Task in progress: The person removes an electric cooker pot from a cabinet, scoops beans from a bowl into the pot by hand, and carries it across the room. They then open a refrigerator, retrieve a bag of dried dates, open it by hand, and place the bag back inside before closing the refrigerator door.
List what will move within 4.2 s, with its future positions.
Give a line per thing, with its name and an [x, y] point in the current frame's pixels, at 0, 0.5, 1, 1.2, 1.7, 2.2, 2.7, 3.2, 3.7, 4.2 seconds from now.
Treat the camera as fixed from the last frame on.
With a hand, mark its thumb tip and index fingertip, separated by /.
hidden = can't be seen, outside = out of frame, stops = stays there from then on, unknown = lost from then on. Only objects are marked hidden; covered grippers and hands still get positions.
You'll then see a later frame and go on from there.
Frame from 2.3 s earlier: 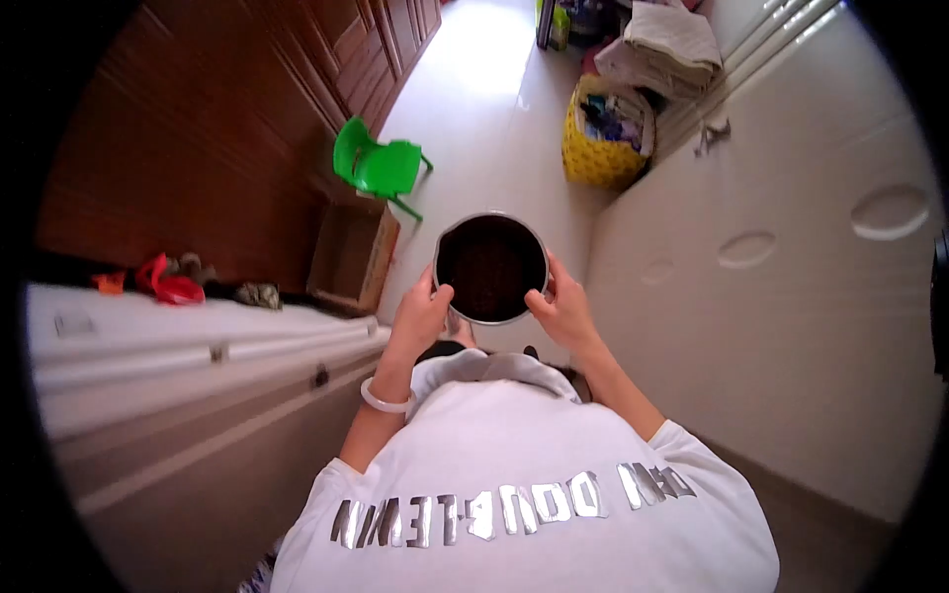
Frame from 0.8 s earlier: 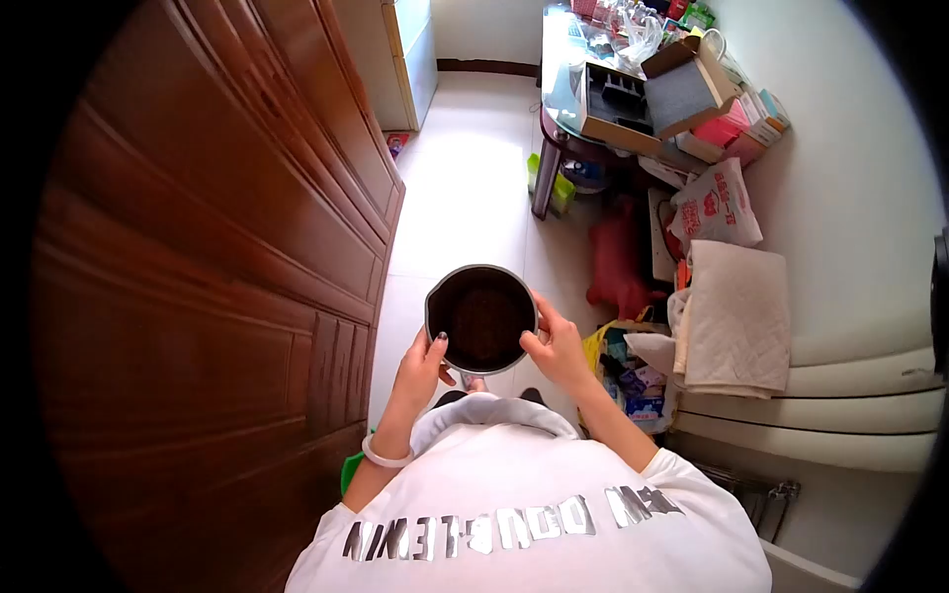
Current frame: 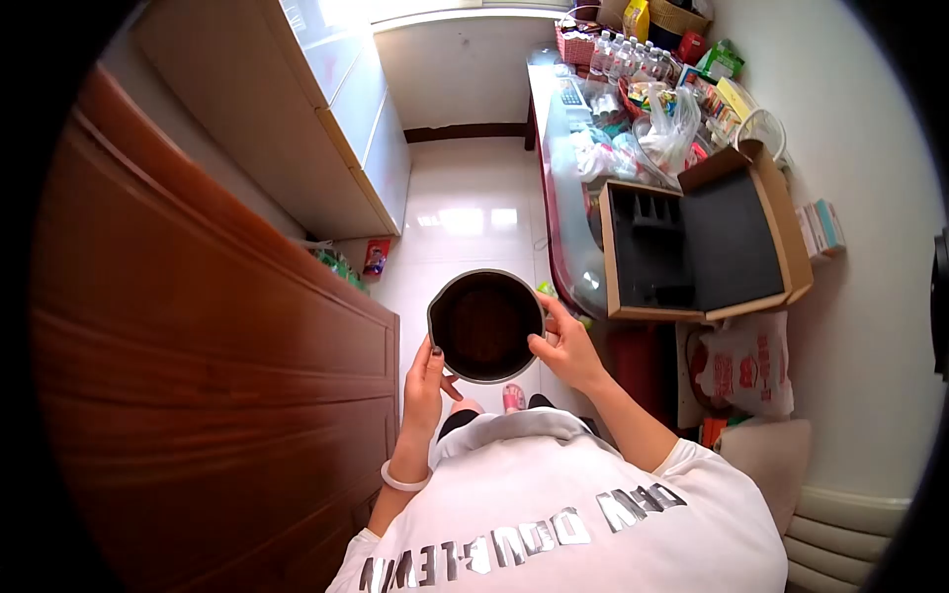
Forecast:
steel electric cooker pot: [486, 326] [479, 152] [510, 82] [535, 73] [571, 73] [581, 78] [573, 65] stops
upper refrigerator door: [323, 37] [323, 37] [323, 37] [323, 37] [323, 37] [323, 37] [323, 37] [323, 37] [323, 37] [308, 14]
left hand: [436, 349]/[444, 331] [437, 151]/[444, 153] [480, 74]/[487, 78] [510, 62]/[516, 66] [549, 62]/[553, 67] [560, 66]/[563, 71] [543, 50]/[547, 51] [420, 45]/[424, 49] [319, 103]/[335, 98] [310, 101]/[317, 96]
right hand: [535, 340]/[534, 297] [507, 158]/[518, 142] [528, 86]/[539, 81] [551, 80]/[561, 76] [584, 77]/[595, 76] [593, 84]/[604, 86] [574, 45]/[585, 39] [443, 33]/[441, 22] [330, 79]/[319, 75] [325, 98]/[320, 97]

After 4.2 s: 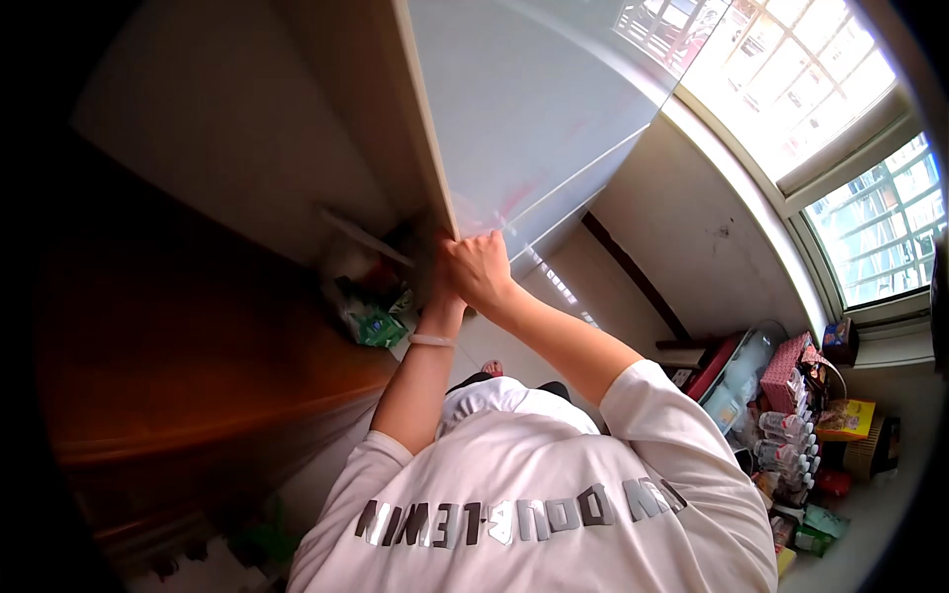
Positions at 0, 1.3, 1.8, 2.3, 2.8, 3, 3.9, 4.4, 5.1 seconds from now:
upper refrigerator door: [526, 104] [751, 205] [770, 148] stops
clear plastic bag of red dates: hidden hidden hidden [513, 15] [513, 15] [513, 15] [511, 23] [596, 77] [735, 363]
left hand: [440, 234]/[462, 222] [622, 294]/[646, 285] [684, 327]/[676, 288] [657, 253]/[651, 219] [542, 83]/[529, 58] [529, 70]/[519, 51] [530, 73]/[518, 55] [598, 73]/[606, 57] [758, 343]/[759, 342]
right hand: [459, 260]/[454, 249] [665, 344]/[681, 309] [733, 313]/[752, 293] [714, 260]/[726, 237] [574, 68]/[576, 47] [533, 20]/[538, 4] outside [623, 73]/[622, 67] [748, 361]/[749, 353]

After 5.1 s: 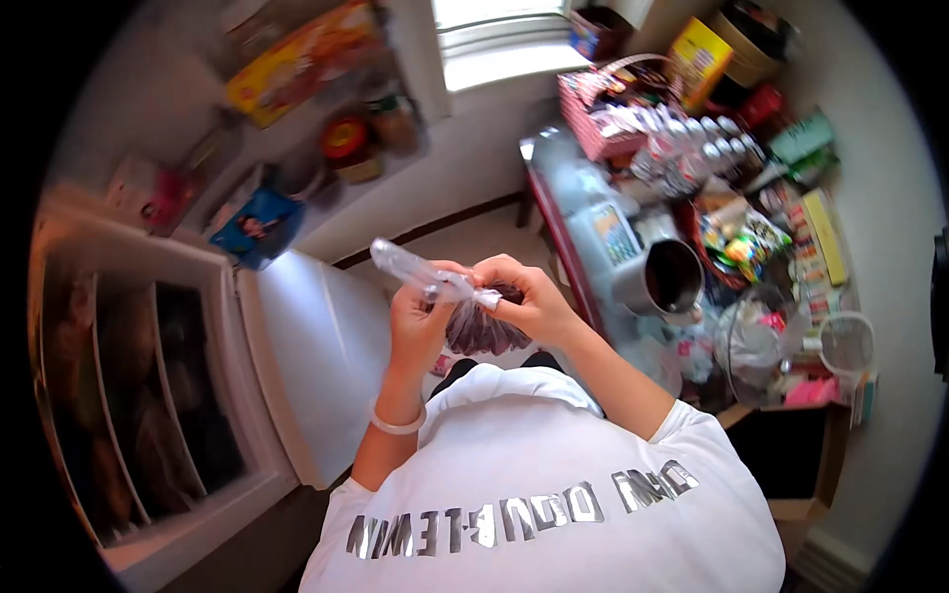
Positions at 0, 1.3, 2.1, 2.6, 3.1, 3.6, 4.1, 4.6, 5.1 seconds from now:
steel electric cooker pot: [663, 279] [663, 279] [669, 263] [674, 238] stops
clear plastic bag of red dates: [477, 319] [621, 348] [651, 332] [653, 316] [645, 315] [645, 314] [649, 317] [659, 311] [652, 308]
left hand: [458, 286]/[461, 275] [633, 338]/[632, 329] [639, 325]/[641, 317] [639, 305]/[640, 296] [638, 304]/[639, 298] [616, 296]/[617, 286] [636, 306]/[643, 298] [643, 293]/[645, 289] [652, 298]/[653, 306]
right hand: [481, 302]/[473, 291] [649, 341]/[648, 335] [677, 290]/[669, 298] [685, 264]/[670, 267] [654, 311]/[659, 304] [679, 320]/[683, 309] [670, 309]/[673, 302] [688, 307]/[684, 298] [645, 319]/[656, 284]

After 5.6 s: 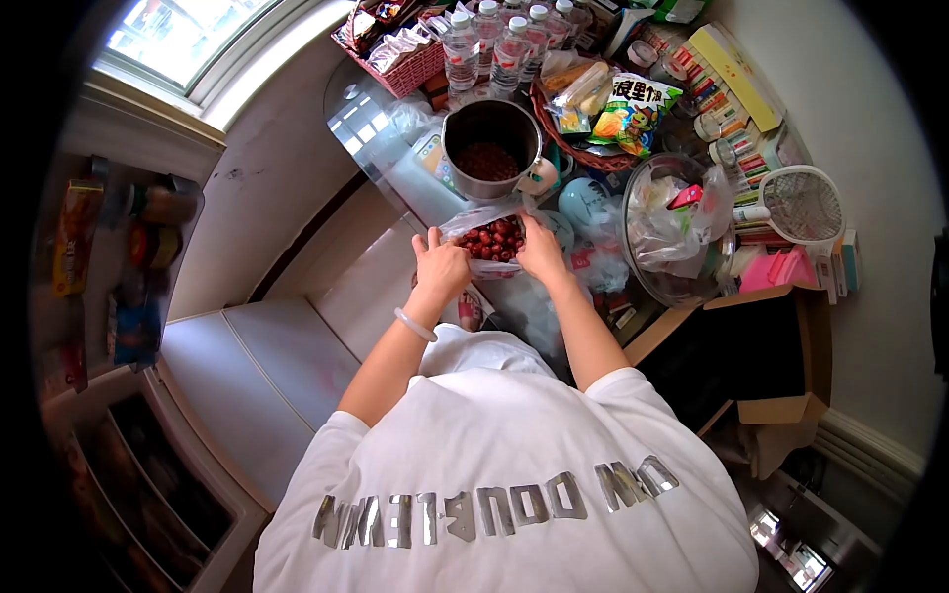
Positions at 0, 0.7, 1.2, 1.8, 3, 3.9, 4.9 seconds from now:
handful of dried red dates: hidden hidden hidden hidden hidden [493, 228] [509, 216]
left hand: [461, 266]/[462, 262] [455, 271]/[454, 241] [453, 250]/[459, 222] [447, 248]/[453, 223] [437, 230]/[442, 211] [455, 248]/[467, 233] [478, 240]/[487, 197]
right hand: [527, 247]/[519, 212] [527, 238]/[530, 211] [513, 243]/[503, 237] [484, 242]/[484, 227] [503, 228]/[501, 218] [491, 242]/[493, 215] [521, 218]/[520, 202]

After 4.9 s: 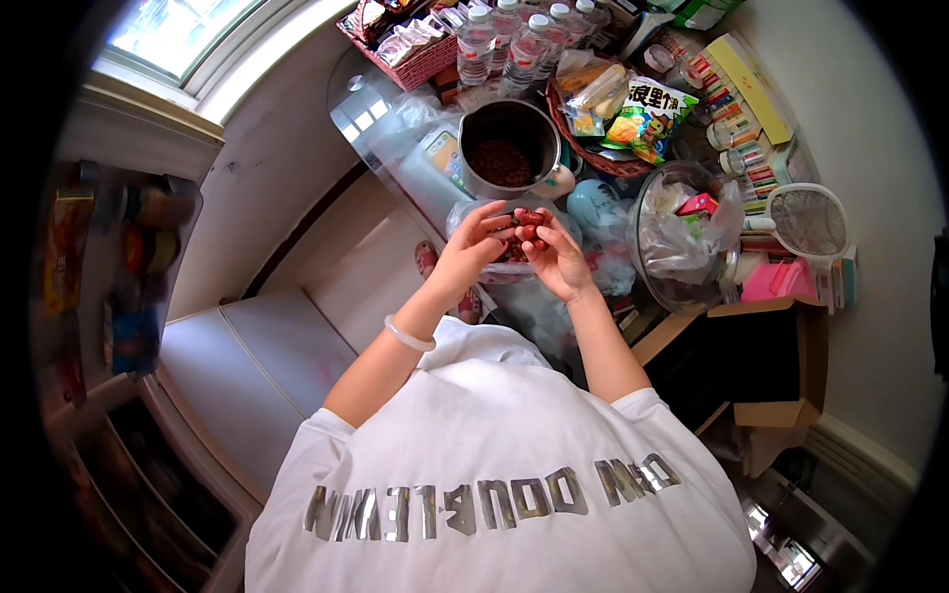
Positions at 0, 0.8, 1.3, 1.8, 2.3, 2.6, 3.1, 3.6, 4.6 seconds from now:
handful of dried red dates: [528, 225] [525, 171] hidden hidden hidden hidden hidden hidden hidden
dried red date: hidden hidden hidden hidden hidden [504, 239] [524, 168] hidden hidden
left hand: [497, 249]/[505, 205] [502, 209]/[505, 151] [474, 214]/[479, 155] [452, 241]/[460, 213] [476, 261]/[479, 229] [472, 261]/[475, 226] [466, 214]/[471, 168] [436, 230]/[443, 194] [500, 277]/[502, 265]
right hand: [541, 228]/[539, 210] [583, 159]/[537, 147] [594, 157]/[546, 142] [543, 239]/[531, 228] [498, 249]/[500, 231] [496, 252]/[503, 233] [521, 187]/[538, 157] [553, 231]/[552, 213] [506, 286]/[498, 275]

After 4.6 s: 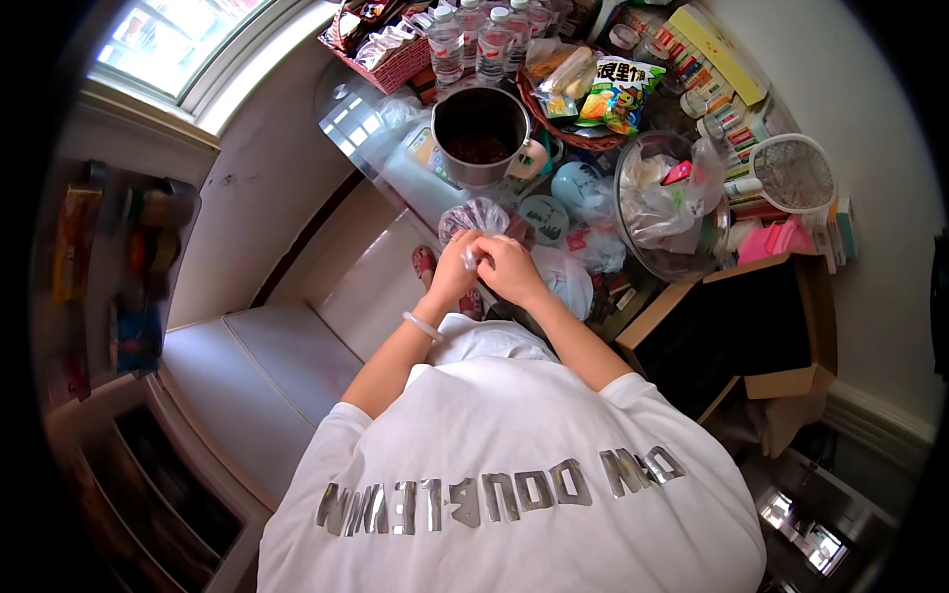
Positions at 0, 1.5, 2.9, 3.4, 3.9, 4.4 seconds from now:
clear plastic bag of red dates: [474, 228] [192, 444] [162, 478] [158, 489] [144, 476] [153, 490]
left hand: [484, 255]/[485, 243] [184, 459]/[173, 434] [167, 471]/[174, 455] [170, 465]/[167, 453] [159, 475]/[153, 478] [179, 514]/[179, 515]
right hand: [488, 260]/[480, 250] [190, 408]/[183, 406] [160, 473]/[155, 472] [159, 474]/[156, 471] [150, 469]/[153, 474] [121, 437]/[127, 428]

